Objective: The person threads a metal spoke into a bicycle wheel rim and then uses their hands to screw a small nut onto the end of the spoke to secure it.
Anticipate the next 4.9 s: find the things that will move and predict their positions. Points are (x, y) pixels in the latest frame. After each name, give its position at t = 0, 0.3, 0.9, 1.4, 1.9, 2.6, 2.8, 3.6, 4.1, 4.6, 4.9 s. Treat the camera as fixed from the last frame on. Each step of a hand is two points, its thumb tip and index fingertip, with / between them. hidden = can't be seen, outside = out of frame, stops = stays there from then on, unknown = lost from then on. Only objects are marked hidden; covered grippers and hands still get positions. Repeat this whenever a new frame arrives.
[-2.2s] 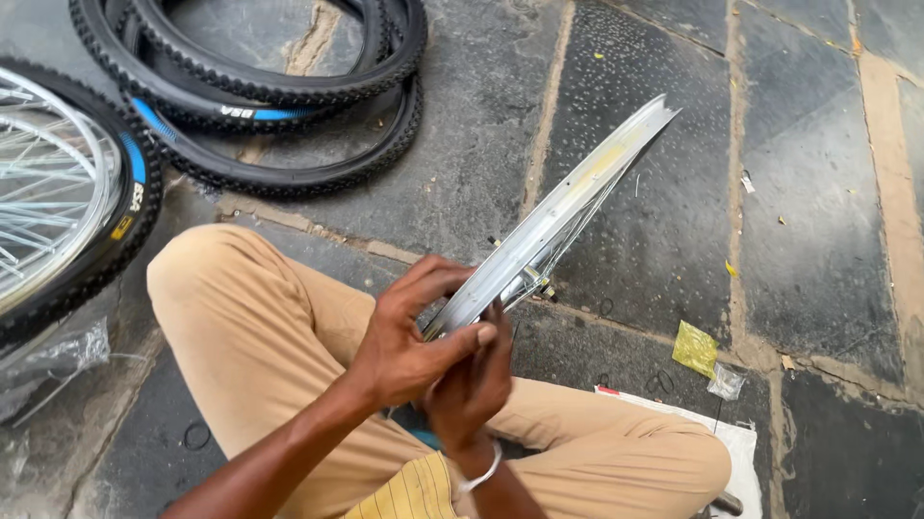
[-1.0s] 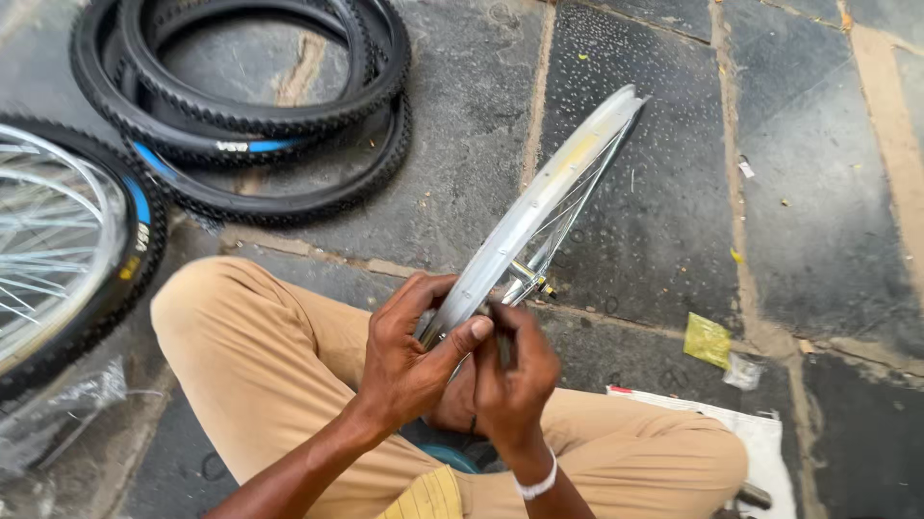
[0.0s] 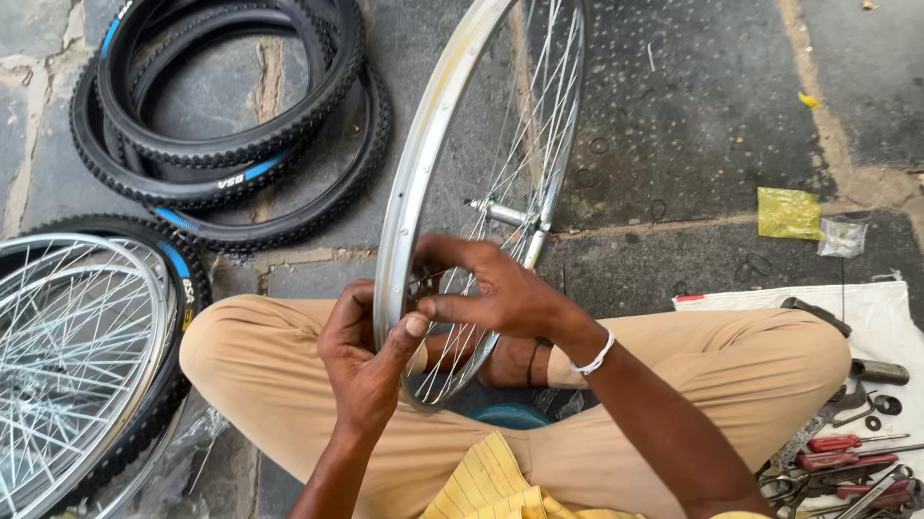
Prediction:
silver spoked bicycle wheel: (491, 195) (503, 202) (498, 193) (508, 176) (500, 183) (498, 186) (485, 189) (494, 204) (501, 213) (493, 180) (488, 176)
round metal spoke wrench: (423, 284) (438, 295) (446, 286) hidden hidden hidden hidden hidden (450, 286) (478, 259) (494, 244)
left hand: (418, 315)/(403, 298) (437, 326)/(424, 280) (446, 318)/(432, 282) (476, 320)/(460, 268) (460, 304)/(433, 262) (469, 315)/(450, 244) (473, 279)/(417, 207) (430, 319)/(409, 275) (457, 324)/(448, 265) (468, 312)/(435, 273) (459, 310)/(439, 264)
right hand: (432, 312)/(410, 276) (425, 336)/(445, 296) (444, 302)/(453, 260) (451, 324)/(485, 280) (473, 262)/(470, 231) (457, 317)/(485, 272) (481, 272)/(484, 245) (422, 288)/(429, 260) (450, 303)/(454, 272) (460, 273)/(455, 245) (487, 250)/(503, 219)

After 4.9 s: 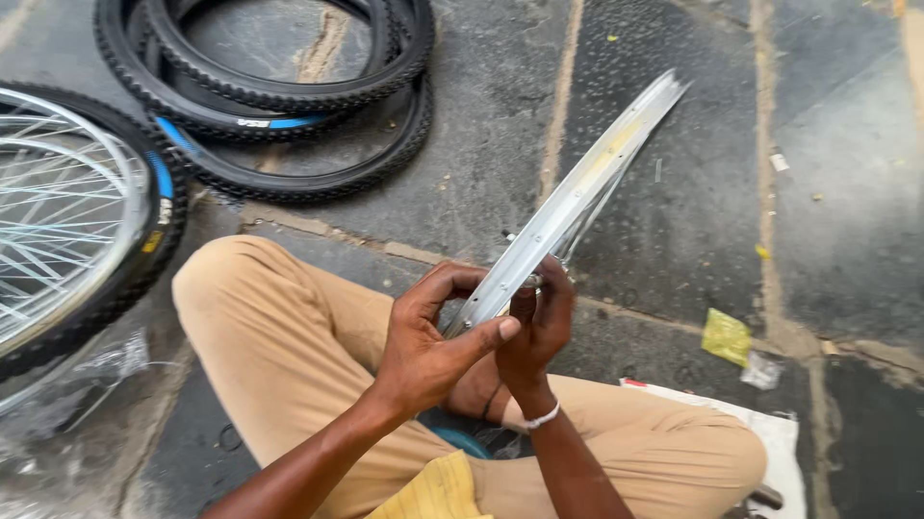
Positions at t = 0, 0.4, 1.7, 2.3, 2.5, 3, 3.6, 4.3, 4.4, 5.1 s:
silver spoked bicycle wheel: (560, 223) (556, 228) (561, 255) (546, 251) (555, 250) (556, 236) (568, 231) (549, 231) (548, 238) (545, 244)
round metal spoke wrench: (531, 283) (541, 279) hidden (457, 324) (474, 322) (507, 320) (508, 317) (508, 312) (508, 312) hidden
left hand: (514, 328)/(501, 283) (524, 300)/(515, 255) (478, 325)/(466, 279) (455, 349)/(440, 314) (461, 349)/(442, 296) (490, 343)/(471, 301) (512, 352)/(492, 314) (488, 339)/(475, 286) (485, 334)/(464, 282) (486, 335)/(475, 282)
right hand: (525, 286)/(545, 263) (535, 308)/(547, 289) (466, 334)/(470, 306) (456, 349)/(452, 305) (449, 322)/(480, 308) (483, 316)/(502, 286) (509, 334)/(505, 291) (491, 311)/(507, 284) (478, 319)/(486, 280) (481, 317)/(502, 284)

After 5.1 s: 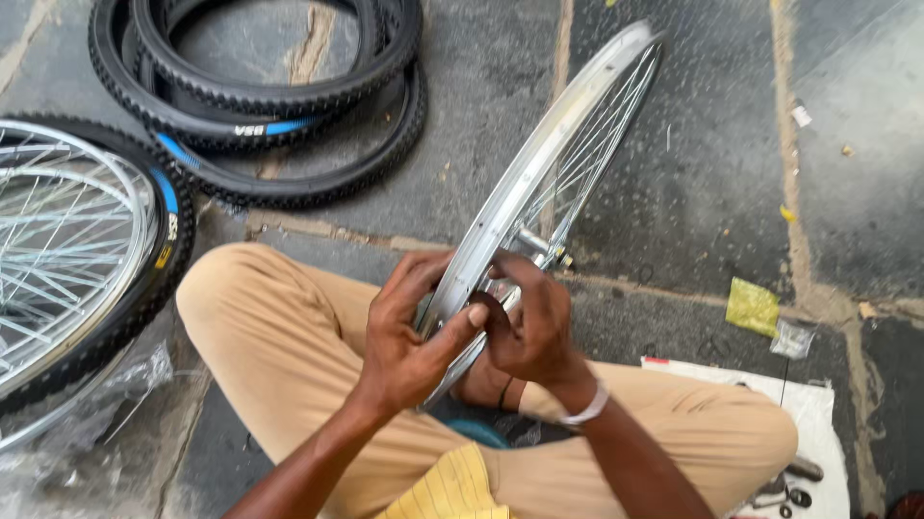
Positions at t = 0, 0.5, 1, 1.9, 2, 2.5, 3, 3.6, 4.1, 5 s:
silver spoked bicycle wheel: (537, 213) (548, 206) (557, 207) (532, 206) (531, 207) (543, 224) (540, 239) (551, 234) (549, 229) (552, 206)
round metal spoke wrench: hidden hidden hidden (501, 289) (499, 292) (487, 299) (496, 296) (505, 293) (513, 296) (525, 302)
left hand: (480, 313)/(466, 259) (495, 316)/(476, 251) (511, 323)/(487, 255) (487, 324)/(467, 288) (486, 322)/(466, 286) (478, 328)/(462, 294) (503, 298)/(486, 240) (489, 333)/(480, 281) (476, 345)/(453, 302) (497, 328)/(472, 278)
right hand: (476, 294)/(495, 259) (487, 295)/(502, 255) (491, 317)/(529, 279) (496, 315)/(468, 261) (490, 315)/(468, 258) (482, 325)/(461, 265) (488, 302)/(490, 274) (495, 323)/(515, 292) (467, 328)/(460, 293) (526, 316)/(527, 271)

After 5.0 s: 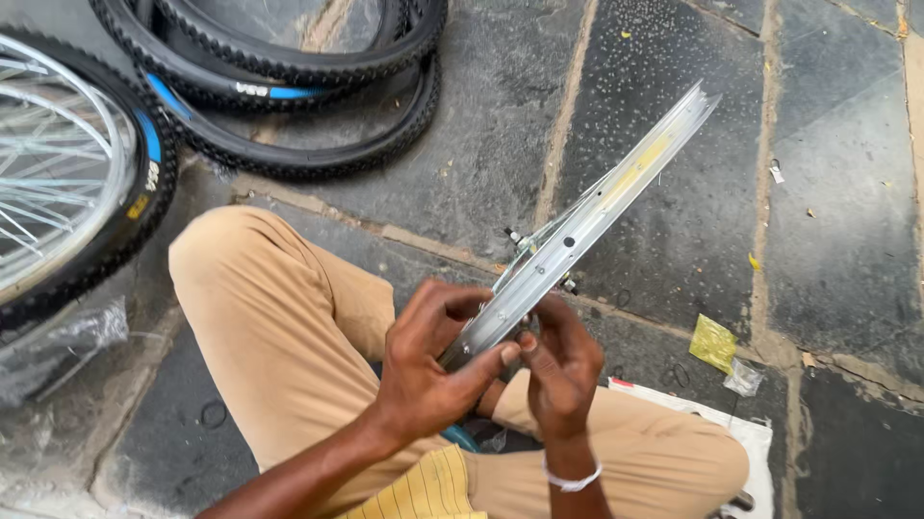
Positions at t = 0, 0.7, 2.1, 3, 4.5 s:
silver spoked bicycle wheel: (569, 238) (557, 240) (556, 247) (563, 252) (544, 244)
left hand: (509, 347)/(488, 295) (505, 345)/(483, 289) (512, 350)/(495, 294) (523, 345)/(498, 274) (505, 354)/(487, 296)
right hand: (528, 338)/(531, 295) (485, 314)/(518, 301) (488, 322)/(501, 279) (502, 327)/(526, 286) (523, 314)/(519, 287)

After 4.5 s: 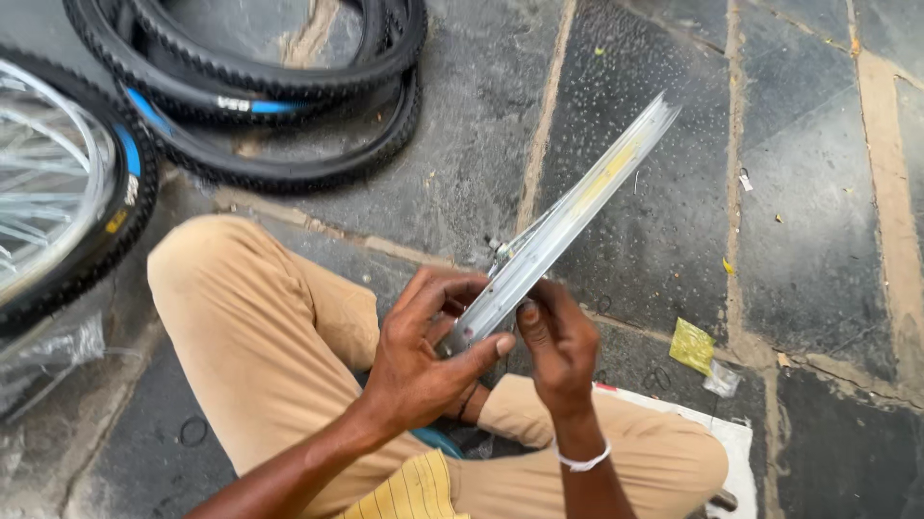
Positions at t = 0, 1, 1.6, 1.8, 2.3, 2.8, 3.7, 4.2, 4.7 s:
silver spoked bicycle wheel: (546, 234) (551, 238) (569, 233) (554, 277) (556, 263) (562, 244) (559, 238) (556, 242) (595, 161)
round metal spoke wrench: (525, 304) hidden (629, 230) (609, 238) (575, 253) (591, 241) (605, 241) (600, 241) (614, 245)
left hand: (506, 343)/(488, 285) (501, 342)/(490, 290) (578, 291)/(563, 236) (545, 236)/(533, 221) (530, 266)/(494, 252) (510, 214)/(503, 233) (505, 218)/(491, 236) (507, 215)/(492, 234) (576, 166)/(551, 130)
right hand: (522, 305)/(518, 278) (505, 323)/(522, 293) (631, 238)/(621, 235) (615, 265)/(606, 262) (591, 268)/(582, 252) (616, 260)/(603, 237) (618, 248)/(605, 241) (616, 247)/(602, 241) (632, 245)/(619, 245)

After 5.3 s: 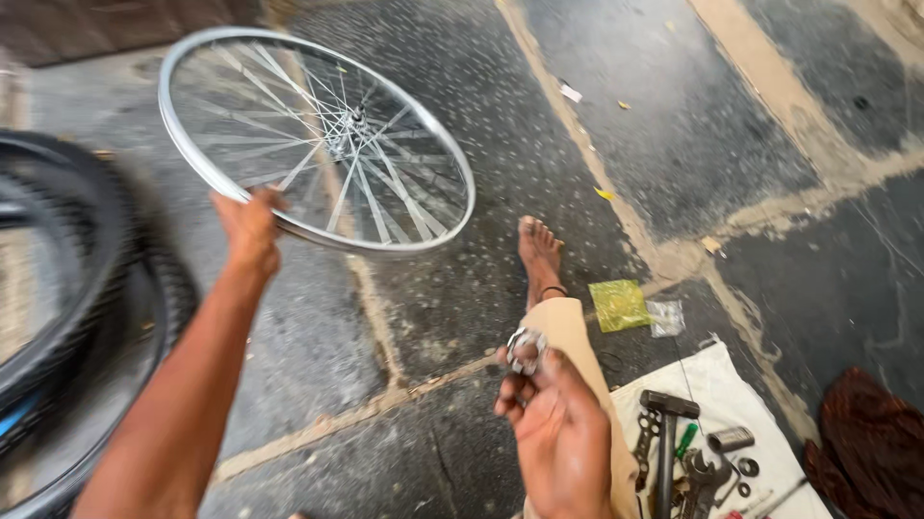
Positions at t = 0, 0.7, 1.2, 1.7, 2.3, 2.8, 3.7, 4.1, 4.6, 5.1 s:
silver spoked bicycle wheel: (329, 138) (522, 215) (522, 215) (522, 215) (522, 215) (522, 215) (522, 215) (522, 215) (522, 215) hidden
silver spoked bicycle wheel: outside outside outside outside (257, 231) (318, 293) (369, 328) (384, 337) (408, 352) (355, 384)
round metal spoke wrench: (525, 350) (717, 303) hidden hidden (499, 236) (493, 271) (481, 350) (456, 347) (413, 438) outside
left hand: (277, 192)/(246, 186) (356, 315)/(359, 302) outside unknown
right hand: (561, 359)/(531, 356) (623, 372)/(588, 384) (572, 356)/(554, 365) unknown

